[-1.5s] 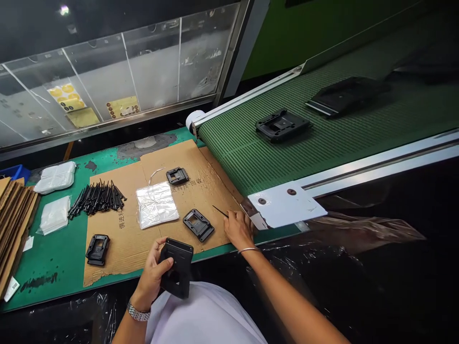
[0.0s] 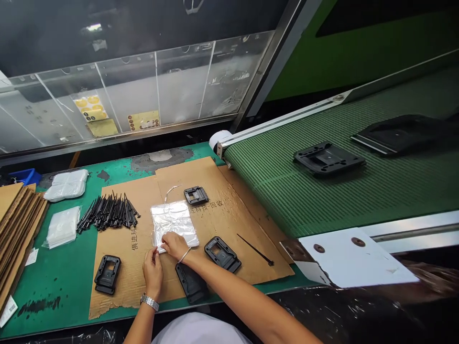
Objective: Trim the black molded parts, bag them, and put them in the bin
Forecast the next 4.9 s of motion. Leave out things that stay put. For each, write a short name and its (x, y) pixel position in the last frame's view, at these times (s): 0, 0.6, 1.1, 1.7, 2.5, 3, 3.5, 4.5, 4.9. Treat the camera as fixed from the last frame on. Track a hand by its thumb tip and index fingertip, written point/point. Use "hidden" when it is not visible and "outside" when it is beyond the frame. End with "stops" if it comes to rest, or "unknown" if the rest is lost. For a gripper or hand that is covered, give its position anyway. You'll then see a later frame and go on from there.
black molded plastic part: (191, 283) (191, 283) (191, 283) (191, 283) (191, 283) (191, 283) (191, 283) (220, 308) (180, 297)
clear plastic bag: hidden (164, 237) (161, 237) (176, 271) (232, 322) (218, 338) (188, 313) (161, 283) (166, 279)
left hand: (158, 253)/(160, 247) (162, 248)/(160, 234) (156, 243)/(150, 229) (164, 256)/(169, 249) (208, 322)/(200, 317) (200, 337)/(196, 338) (171, 317)/(172, 301) (147, 283)/(147, 275) (162, 291)/(162, 279)
right hand: (164, 247)/(163, 244) (165, 233)/(165, 238) (159, 225)/(163, 231) (191, 272)/(196, 275) outside (233, 315)/(238, 325) (186, 334)/(183, 333) (218, 331)/(209, 333) (182, 297)/(182, 296)

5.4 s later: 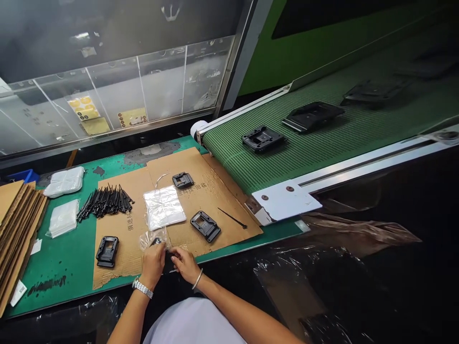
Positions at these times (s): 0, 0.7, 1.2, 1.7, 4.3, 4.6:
black molded plastic part: (161, 250) (177, 231) (183, 229) (255, 277) hidden hidden
clear plastic bag: (156, 243) (184, 240) (192, 240) (248, 284) hidden hidden
left hand: (165, 251)/(166, 245) (160, 228)/(156, 219) (181, 221)/(184, 219) (251, 265)/(248, 275) unknown
right hand: (170, 258)/(170, 253) (190, 236)/(191, 240) (227, 259)/(225, 264) (249, 299)/(255, 308) (195, 187)/(190, 181) (189, 189)/(187, 188)

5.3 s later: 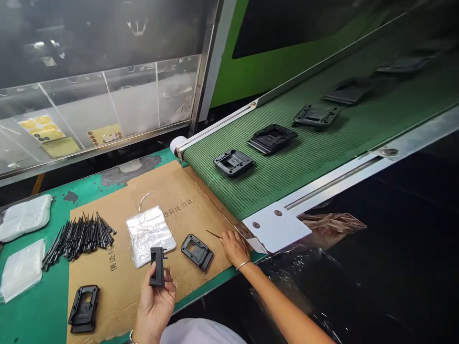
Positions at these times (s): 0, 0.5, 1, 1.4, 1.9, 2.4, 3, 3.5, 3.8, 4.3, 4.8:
black molded plastic part: (157, 267) (174, 311) (188, 343) outside outside outside outside outside outside (203, 317) outside
thin black trimming tool: (219, 237) (189, 314) (196, 337) (202, 292) outside outside (209, 296) outside (229, 342) (202, 327) (193, 308)
left hand: (157, 265)/(161, 262) (166, 295)/(168, 290) (174, 310)/(179, 311) (188, 325)/(188, 313) (193, 321)/(182, 291) (193, 320)/(182, 295) (203, 336)/(192, 309) outside/(199, 326) (194, 340)/(190, 311) (171, 288)/(175, 278) (182, 305)/(180, 301)
right hand: (220, 233)/(221, 238) (199, 316)/(198, 324) (204, 343)/outside (208, 298)/(209, 308) (211, 341)/outside outside (219, 304)/(227, 323) outside outside (214, 341)/(205, 324) (204, 315)/(210, 322)

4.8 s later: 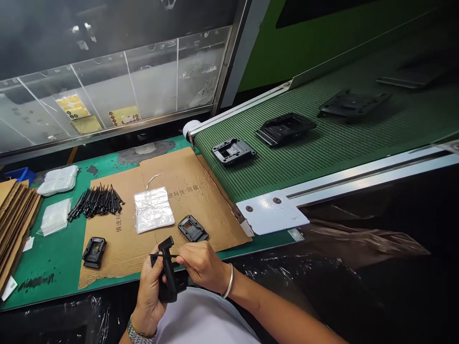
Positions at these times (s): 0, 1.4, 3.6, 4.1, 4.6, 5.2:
black molded plastic part: (167, 270) hidden hidden hidden hidden (69, 263)
black molded plastic part: (234, 152) (234, 152) (234, 152) (215, 154) (163, 222) (171, 243)
thin black trimming tool: (172, 256) (177, 300) hidden (219, 226) (219, 226) (214, 226)
right hand: (178, 258)/(184, 268) (188, 290)/(200, 303) (177, 220)/(170, 216) (230, 155)/(221, 157) (168, 235)/(167, 227) (215, 227)/(211, 236)

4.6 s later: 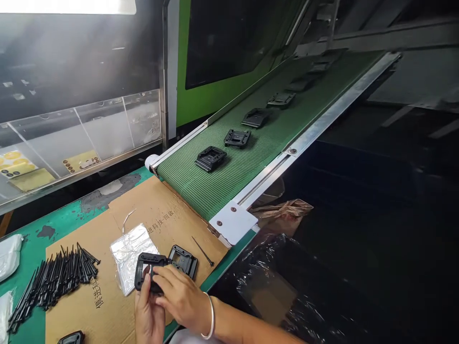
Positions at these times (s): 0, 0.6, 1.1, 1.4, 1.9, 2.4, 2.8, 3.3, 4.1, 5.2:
black molded plastic part: (151, 272) (164, 294) (171, 298) (175, 309) (179, 322) (178, 333) (182, 340) outside outside (169, 341)
thin black trimming tool: (203, 251) (198, 253) (188, 315) (189, 300) (190, 308) outside (190, 324) (186, 317) (200, 325) outside
left hand: (151, 277)/(147, 267) (162, 291)/(160, 287) (166, 296)/(166, 287) (170, 307)/(169, 303) (182, 312)/(175, 295) (182, 321)/(180, 301) (181, 323)/(174, 297) outside/(180, 322) (178, 338)/(175, 315) (163, 322)/(161, 323)
right hand: (161, 287)/(157, 277) (199, 253)/(198, 264) (197, 313)/(201, 327) (197, 301)/(204, 317) (201, 303)/(205, 314) outside (200, 325)/(210, 338) (198, 314)/(211, 326) outside/(198, 343) outside

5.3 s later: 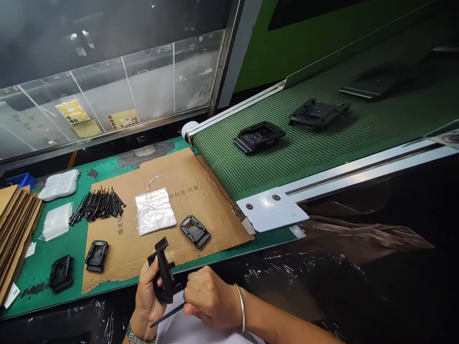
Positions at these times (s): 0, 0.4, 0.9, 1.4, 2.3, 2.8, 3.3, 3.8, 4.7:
black molded plastic part: (164, 271) (168, 282) (151, 282) (158, 272) (160, 242) stops
thin black trimming tool: (174, 311) (181, 262) (207, 231) (223, 225) stops
clear plastic bag: hidden hidden hidden hidden hidden (148, 208) (147, 216) (151, 226) (160, 248)
left hand: (162, 256)/(161, 257) (162, 264)/(162, 248) (163, 265)/(170, 259) (166, 254)/(177, 253) (147, 238)/(154, 237) (143, 222)/(144, 213) (138, 209)/(143, 211) (135, 215)/(139, 218) (148, 251)/(148, 254)
right hand: (189, 302)/(193, 302) (185, 263)/(190, 277) (206, 230)/(207, 239) (206, 228)/(204, 230) (147, 224)/(147, 223) (146, 194)/(148, 204) (148, 206)/(150, 215) (152, 222)/(162, 232) (150, 258)/(159, 259)

